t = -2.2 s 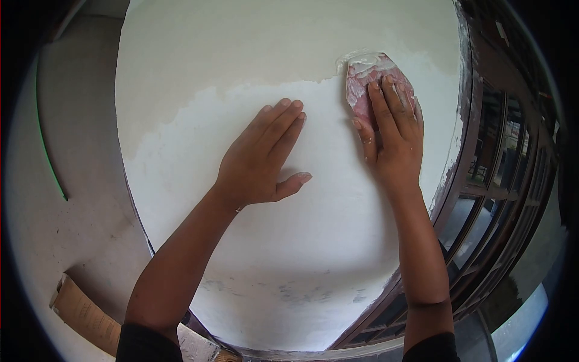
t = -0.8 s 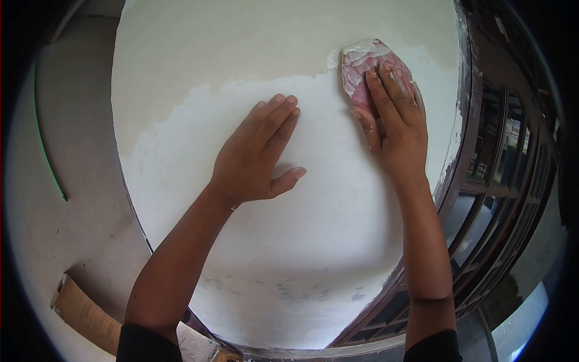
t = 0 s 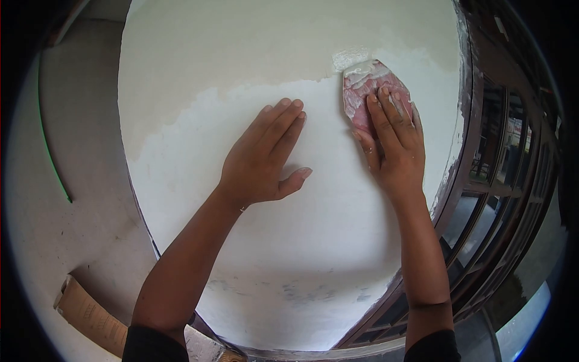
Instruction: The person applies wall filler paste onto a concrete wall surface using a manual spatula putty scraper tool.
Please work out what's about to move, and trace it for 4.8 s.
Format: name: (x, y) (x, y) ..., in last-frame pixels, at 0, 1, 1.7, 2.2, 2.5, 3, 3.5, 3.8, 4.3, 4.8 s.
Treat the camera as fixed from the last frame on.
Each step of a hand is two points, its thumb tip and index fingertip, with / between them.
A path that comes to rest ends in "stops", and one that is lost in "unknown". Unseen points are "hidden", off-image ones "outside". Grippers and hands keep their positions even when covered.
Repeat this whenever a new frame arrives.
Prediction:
red plastic putty scraper: (374, 93) (380, 82) (382, 88) (402, 71) (413, 84) (405, 77) (398, 73) (411, 74) (364, 59) (386, 66)
right hand: (356, 130)/(368, 98) (363, 122)/(376, 86) (365, 124)/(376, 91) (423, 66)/(424, 65) (430, 82)/(441, 84) (422, 75)/(430, 79) (417, 70)/(430, 73) (433, 75)/(433, 76) (385, 54)/(390, 55) (410, 64)/(411, 65)

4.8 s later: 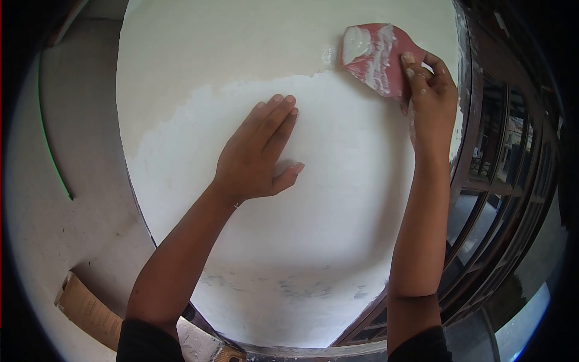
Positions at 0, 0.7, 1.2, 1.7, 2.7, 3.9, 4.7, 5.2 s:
red plastic putty scraper: (381, 60) (393, 66) (385, 76) (401, 79) (405, 77) (324, 58) (412, 81) (432, 77)
right hand: (405, 57)/(407, 58) (414, 64)/(422, 71) (405, 74)/(416, 79) (422, 76)/(429, 82) (424, 76)/(430, 80) (353, 49)/(363, 51) (431, 78)/(436, 83) (448, 80)/(450, 81)

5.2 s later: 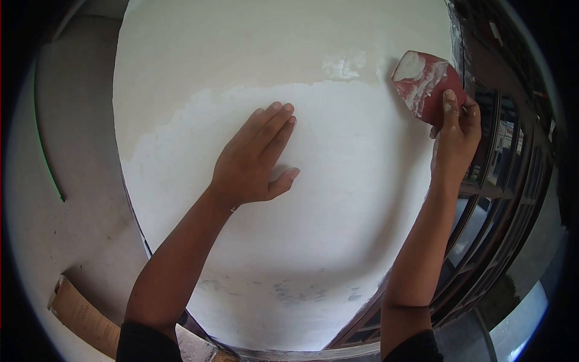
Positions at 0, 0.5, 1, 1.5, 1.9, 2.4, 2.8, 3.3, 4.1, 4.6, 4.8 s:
red plastic putty scraper: (426, 87) (372, 85) (378, 144) (421, 93) (402, 76) (415, 87) (396, 78) (411, 85) (244, 337) outside outside
right hand: (441, 90)/(444, 90) (375, 116)/(368, 82) (395, 174)/(396, 145) (431, 88)/(432, 88) (414, 75)/(416, 76) (427, 84)/(426, 86) (411, 79)/(413, 82) (420, 85)/(422, 88) (251, 337)/(252, 328) outside outside

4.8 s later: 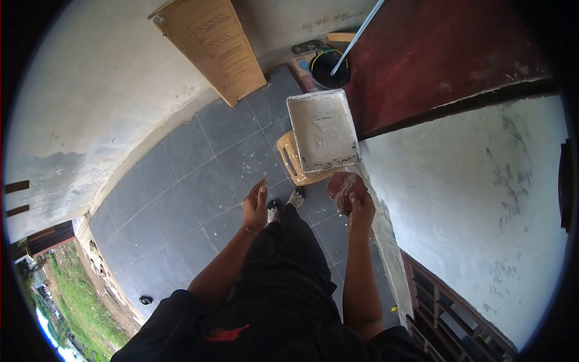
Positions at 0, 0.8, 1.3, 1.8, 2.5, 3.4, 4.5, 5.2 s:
red plastic putty scraper: (346, 191) (350, 150) (340, 155) (359, 149) (356, 149) (341, 146) (322, 148) (308, 150)
left hand: (263, 186)/(264, 179) (282, 150)/(291, 158) (282, 147)/(295, 159) (286, 148)/(296, 159) (287, 148)/(296, 159) (287, 147)/(296, 160) (292, 154)/(298, 160) (289, 149)/(299, 161)
right hand: (351, 194)/(354, 190) (355, 148)/(358, 149) (343, 154)/(346, 155) (363, 148)/(366, 149) (360, 149)/(363, 150) (343, 151)/(344, 147) (324, 154)/(324, 148) (308, 155)/(309, 149)

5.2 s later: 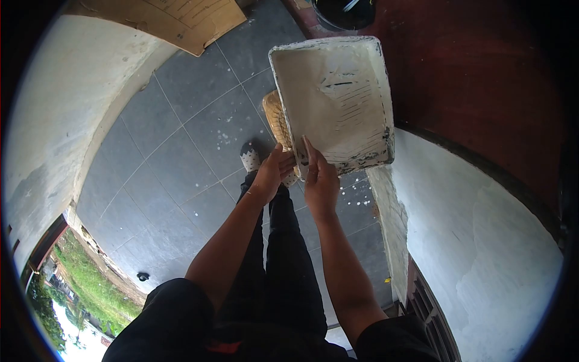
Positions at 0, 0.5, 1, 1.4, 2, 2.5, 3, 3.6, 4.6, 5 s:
red plastic putty scraper: (309, 150) (310, 150) (318, 136) (319, 136) (293, 159) (322, 171) (313, 144) (319, 145) (317, 142) (314, 141)
left hand: (276, 143)/(293, 153) (277, 142)/(289, 148) (290, 146)/(292, 145) (293, 151)/(294, 148) (291, 161)/(297, 152) stops
right hand: (310, 162)/(312, 148) (318, 156)/(319, 147) (330, 132)/(331, 129) (324, 141)/(326, 133) (294, 174)/(294, 156) (322, 183)/(323, 174) (323, 150)/(325, 143) (326, 152)/(327, 149) (323, 136)/(320, 132) (323, 123)/(318, 132)

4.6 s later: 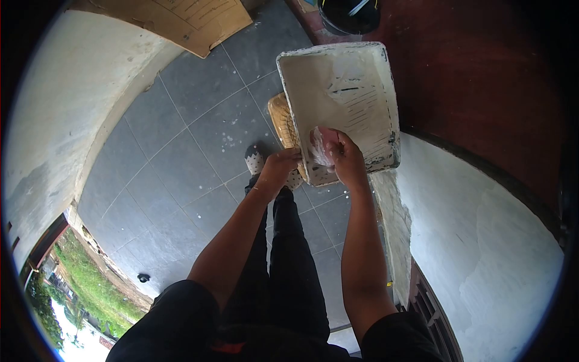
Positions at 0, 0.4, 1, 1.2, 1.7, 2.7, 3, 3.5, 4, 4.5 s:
red plastic putty scraper: (325, 146) (322, 145) (340, 158) (358, 176) (454, 295) hidden hidden hidden hidden hidden
left hand: (296, 166)/(302, 152) (296, 166)/(301, 151) (286, 171)/(290, 157) (283, 181)/(287, 164) (372, 206)/(386, 174) unknown
right hand: (331, 140)/(327, 136) (331, 127)/(325, 136) (363, 142)/(347, 144) (389, 167)/(369, 159) (472, 298)/(476, 282) unknown

